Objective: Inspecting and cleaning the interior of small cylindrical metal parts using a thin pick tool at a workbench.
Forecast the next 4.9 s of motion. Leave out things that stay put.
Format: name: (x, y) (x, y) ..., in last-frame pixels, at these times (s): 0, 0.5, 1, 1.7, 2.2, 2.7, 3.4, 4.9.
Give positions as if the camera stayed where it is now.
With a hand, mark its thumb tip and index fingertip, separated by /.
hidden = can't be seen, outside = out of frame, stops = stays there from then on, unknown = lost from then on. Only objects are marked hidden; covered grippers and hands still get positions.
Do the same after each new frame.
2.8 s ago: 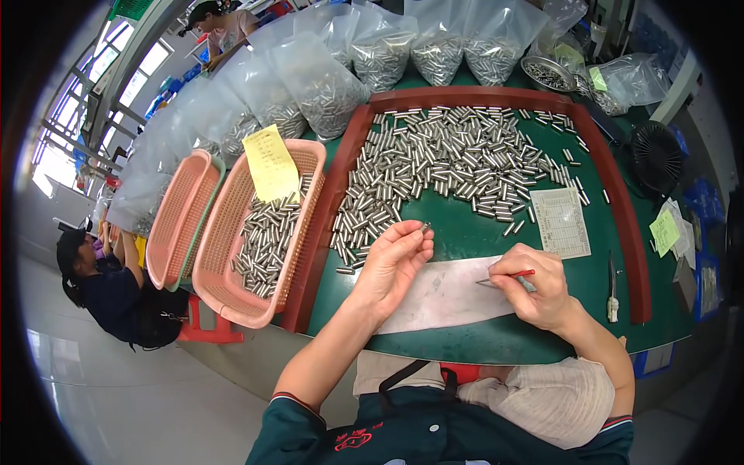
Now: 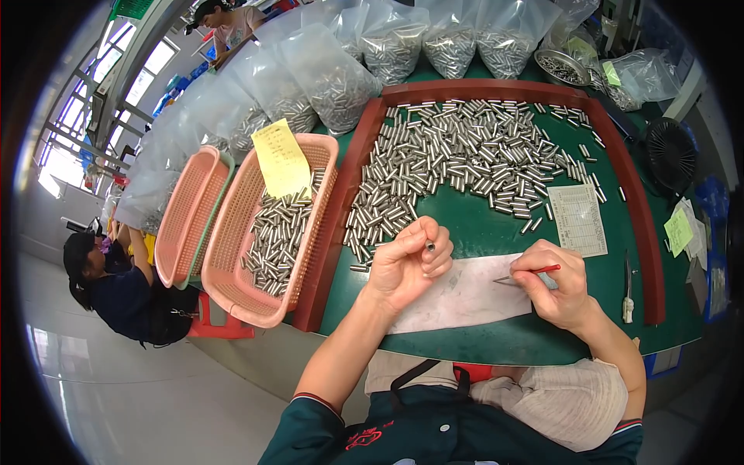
thin red-handled pick tool: (528, 273) (528, 273) (529, 274) (529, 274) (529, 273) (531, 274) hidden (546, 254)
small metal cylinder: (430, 245) (429, 224) (426, 217) (424, 220) (431, 230) (421, 215) hidden hidden
left hand: (416, 231)/(424, 239) (413, 219)/(421, 223) (411, 215)/(422, 211) (407, 213)/(419, 207) (413, 214)/(425, 219) (406, 212)/(411, 215) (417, 178)/(418, 184) unknown

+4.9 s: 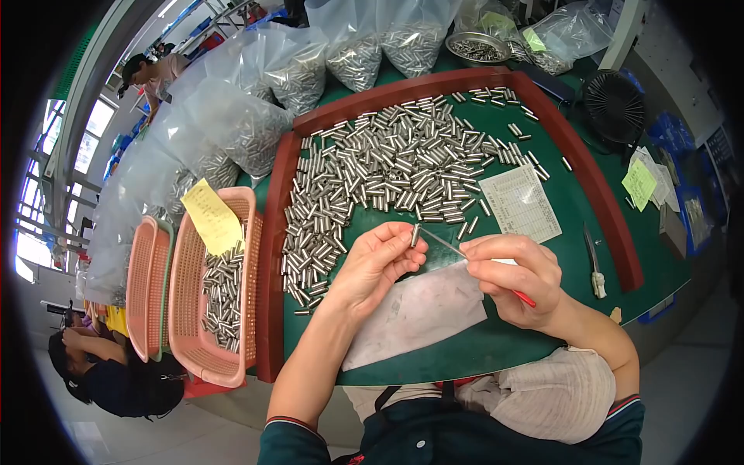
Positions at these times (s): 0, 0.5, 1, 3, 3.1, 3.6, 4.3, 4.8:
thin red-handled pick tool: (477, 264) (470, 264) (470, 270) (528, 259) (538, 253) (469, 277) (465, 279) (457, 273)
small metal cylinder: hidden (416, 235) (418, 236) (403, 236) (390, 229) (414, 238) (418, 238) (406, 233)
right hand: (466, 284)/(470, 269) (462, 274)/(464, 263) (464, 281)/(464, 271) (540, 258)/(529, 244) (544, 255)/(532, 241) (462, 318)/(473, 290) (459, 299)/(468, 279) (465, 300)/(460, 282)

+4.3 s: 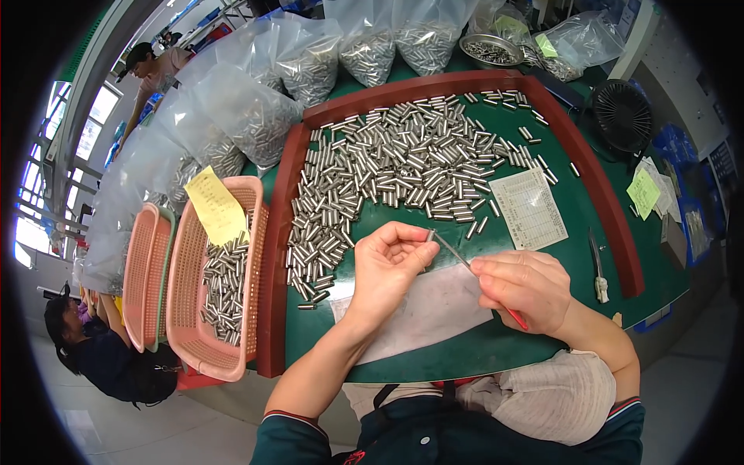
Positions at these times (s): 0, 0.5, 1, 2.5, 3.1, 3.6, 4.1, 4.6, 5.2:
thin red-handled pick tool: (479, 278) (471, 272) (481, 272) (479, 274) (484, 279) (499, 273) (488, 265) (481, 274) (489, 267)
small metal cylinder: (430, 236) (419, 230) (422, 231) (426, 234) (436, 239) (417, 226) (427, 234) (431, 237) (421, 228)
left hand: (431, 247)/(425, 240) (419, 235)/(412, 229) (422, 238)/(418, 234) (424, 241)/(420, 233) (429, 244)/(426, 238) (412, 234)/(410, 225) (423, 241)/(420, 232) (426, 243)/(422, 233) (415, 231)/(426, 225)
right hand: (472, 298)/(482, 279) (477, 299)/(475, 281) (487, 287)/(485, 281) (471, 292)/(479, 281) (486, 301)/(487, 289) (490, 290)/(505, 282) (485, 277)/(494, 270) (473, 287)/(487, 281) (488, 283)/(492, 280)

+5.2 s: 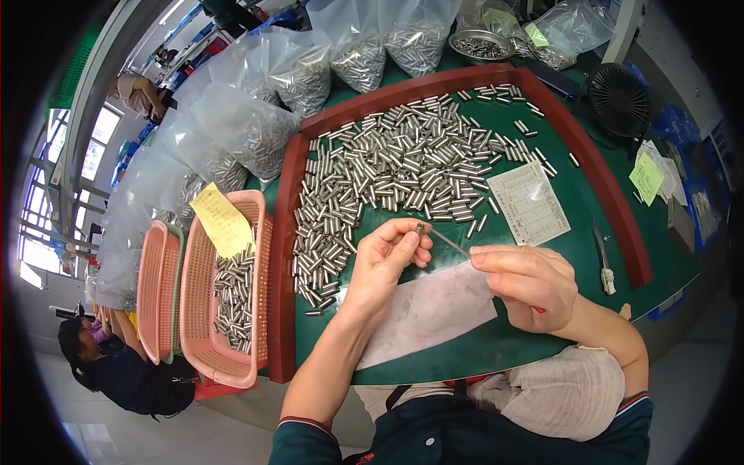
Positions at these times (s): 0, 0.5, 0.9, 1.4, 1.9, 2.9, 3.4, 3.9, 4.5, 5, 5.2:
thin red-handled pick tool: (484, 266) (485, 270) (493, 251) (489, 264) (524, 249) (480, 280) (488, 270) (489, 267) (491, 265) (483, 275) (470, 288)
small metal cylinder: (418, 230) (426, 237) (418, 235) (411, 229) (415, 241) (357, 412) (374, 396) (378, 396) (386, 395) (368, 433) (361, 376)
left hand: (413, 234)/(423, 228) (417, 242)/(426, 239) (414, 243)/(421, 236) (410, 237)/(415, 230) (408, 245)/(408, 237) (344, 413)/(354, 414) (364, 398)/(373, 395) (368, 393)/(378, 397) (375, 395)/(384, 396) (356, 427)/(368, 422) (343, 369)/(356, 362)
right hand: (485, 282)/(487, 279) (484, 283)/(488, 278) (497, 260)/(500, 249) (492, 277)/(498, 268) (515, 248)/(525, 239) (497, 270)/(483, 261) (503, 258)/(489, 247) (505, 254)/(491, 242) (507, 252)/(493, 240) (493, 264)/(482, 255) (474, 278)/(468, 281)

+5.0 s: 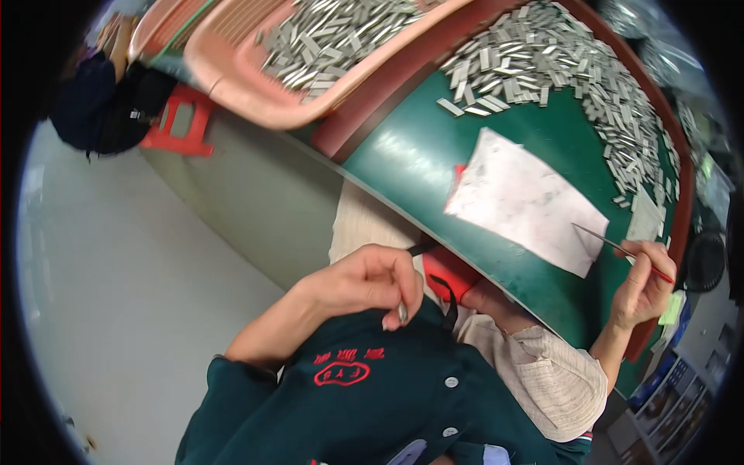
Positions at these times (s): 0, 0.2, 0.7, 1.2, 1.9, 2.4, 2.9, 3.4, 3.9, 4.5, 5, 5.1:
thin red-handled pick tool: (625, 251) (617, 251) (668, 261) (655, 249) (655, 256) (652, 253) (660, 264) (659, 259) (663, 264) (655, 261) stops
small metal cylinder: (402, 312) (550, 253) (599, 156) (595, 164) (595, 163) (594, 165) (595, 175) (594, 175) (595, 177) stops
left hand: (394, 296)/(407, 296) (543, 227)/(550, 230) (596, 143)/(599, 145) (593, 150)/(593, 154) (591, 149)/(591, 155) (587, 155)/(586, 157) (588, 176)/(591, 158) (588, 172)/(588, 159) (590, 175)/(589, 161) stops
right hand: (639, 254)/(642, 242) (620, 247)/(627, 247) (665, 272)/(672, 268) (648, 256)/(659, 255) (642, 261)/(657, 265) (638, 261)/(656, 264) (655, 267)/(665, 269) (654, 264)/(663, 264) (656, 265)/(666, 269) (654, 265)/(659, 261) (651, 264)/(663, 267) (649, 264)/(661, 267)

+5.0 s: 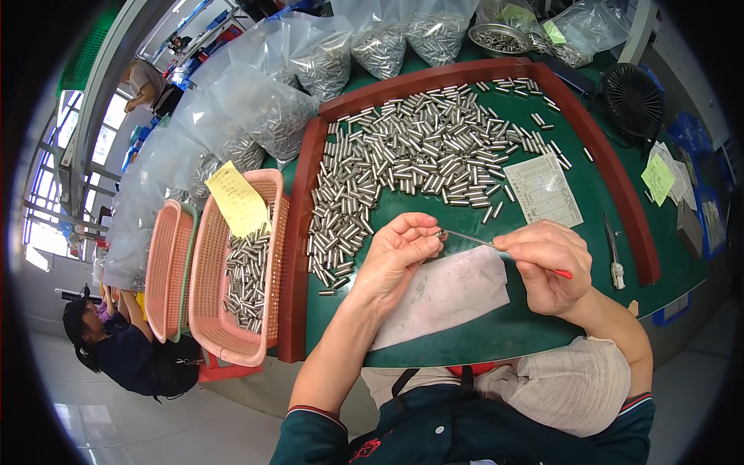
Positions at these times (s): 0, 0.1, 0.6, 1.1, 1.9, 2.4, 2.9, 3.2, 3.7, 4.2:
thin red-handled pick tool: (507, 252) (507, 252) (503, 261) (503, 255) (513, 239) (512, 238) (513, 238) (515, 237) (512, 239) (507, 239)
small metal cylinder: (442, 235) (442, 235) (438, 233) (439, 234) (416, 215) (413, 219) (420, 216) (422, 215) hidden hidden
left hand: (432, 241)/(428, 223) (432, 241)/(428, 223) (431, 238)/(425, 220) (431, 239)/(426, 220) (409, 217)/(419, 202) (400, 213)/(407, 213) (406, 215)/(406, 219) (408, 215)/(407, 220) (263, 204)/(274, 198) (373, 196)/(371, 189)
right hand: (507, 255)/(516, 247) (505, 257)/(513, 249) (503, 276)/(506, 271) (499, 264)/(506, 258) (513, 250)/(520, 244) (511, 246)/(520, 237) (511, 243)/(518, 236) (512, 242)/(519, 235) (518, 246)/(521, 235) (509, 243)/(513, 235)

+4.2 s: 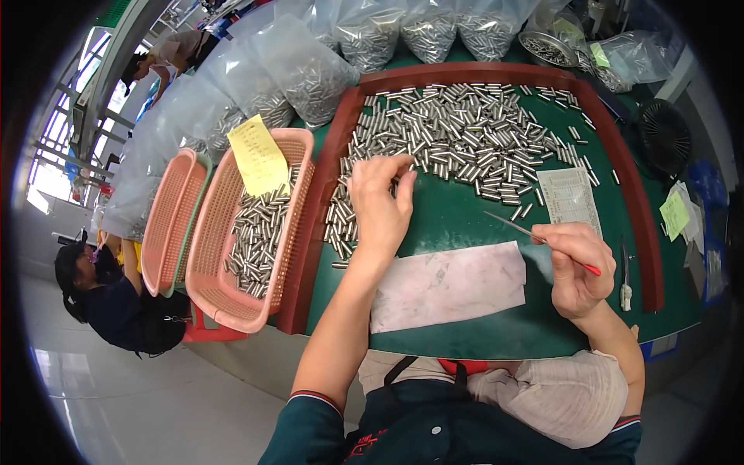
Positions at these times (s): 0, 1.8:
left hand: (407, 175)/(406, 168) (449, 197)/(454, 194)
right hand: (543, 245)/(550, 238) (538, 260)/(548, 252)

